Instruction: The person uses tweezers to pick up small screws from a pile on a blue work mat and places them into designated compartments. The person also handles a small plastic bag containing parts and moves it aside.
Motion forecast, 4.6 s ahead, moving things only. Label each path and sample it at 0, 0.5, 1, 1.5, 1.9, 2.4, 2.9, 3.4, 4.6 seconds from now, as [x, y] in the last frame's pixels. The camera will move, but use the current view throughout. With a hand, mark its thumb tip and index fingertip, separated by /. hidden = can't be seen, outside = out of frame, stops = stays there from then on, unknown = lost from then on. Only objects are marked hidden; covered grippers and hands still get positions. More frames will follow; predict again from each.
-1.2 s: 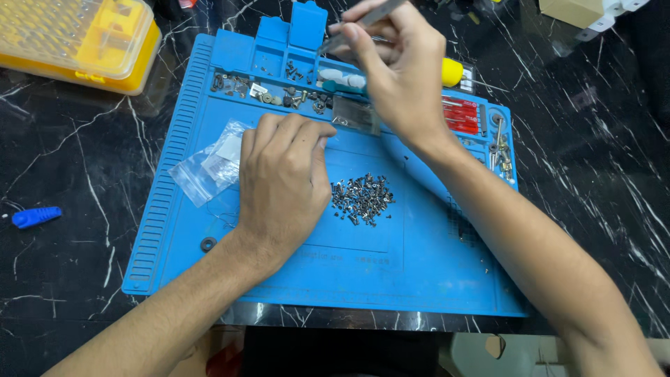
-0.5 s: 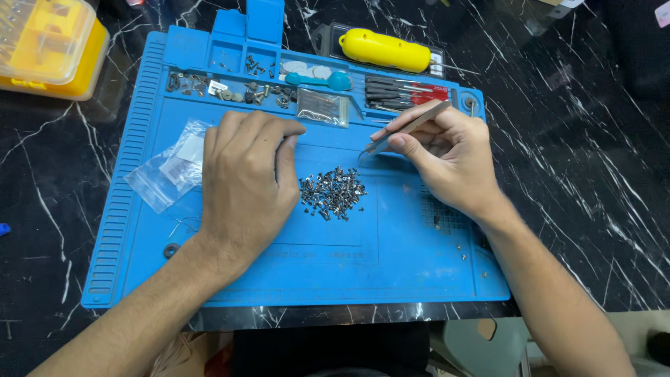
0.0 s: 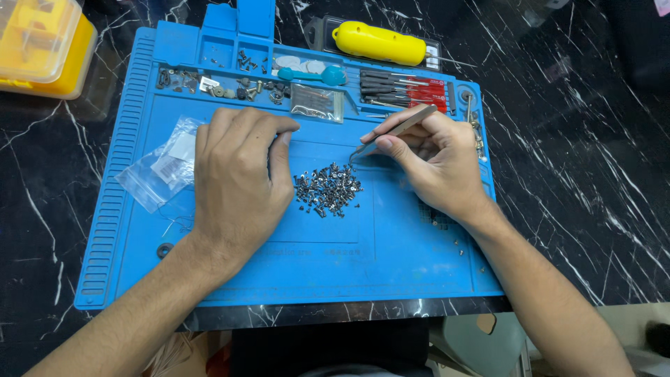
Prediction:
curved metal tweezers: [393, 131] [396, 128] [467, 105] [495, 112] [495, 114] [512, 134] [523, 155] [540, 165] [459, 195]
blue silicone work mat: [298, 180] [298, 180] [298, 180] [307, 175] [312, 184] [337, 205] [357, 225] [366, 234] [366, 236]
left hand: [285, 136]/[294, 130] [284, 136]/[293, 130] [216, 117]/[164, 61] [204, 112]/[137, 69] [187, 115]/[129, 79] [227, 151]/[176, 108] [255, 182]/[212, 137] [277, 183]/[232, 134] [297, 141]/[283, 99]
right hand: [376, 140]/[377, 133] [379, 135]/[381, 130] [458, 103]/[456, 95] [494, 106]/[485, 102] [493, 108]/[482, 104] [508, 131]/[499, 122] [519, 151]/[513, 142] [526, 161]/[521, 155] [442, 204]/[441, 194]

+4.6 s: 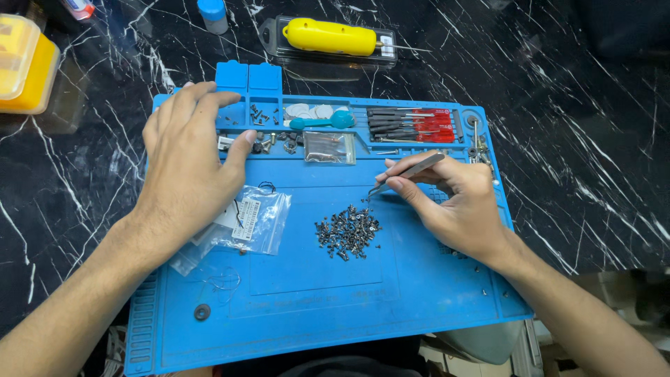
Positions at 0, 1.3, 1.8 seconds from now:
curved metal tweezers: [406, 173] [406, 123] [358, 80]
left hand: [251, 135]/[235, 97] [240, 127]/[228, 98] [229, 118]/[229, 103]
right hand: [391, 183]/[390, 174] [403, 114]/[403, 114] [342, 77]/[346, 75]

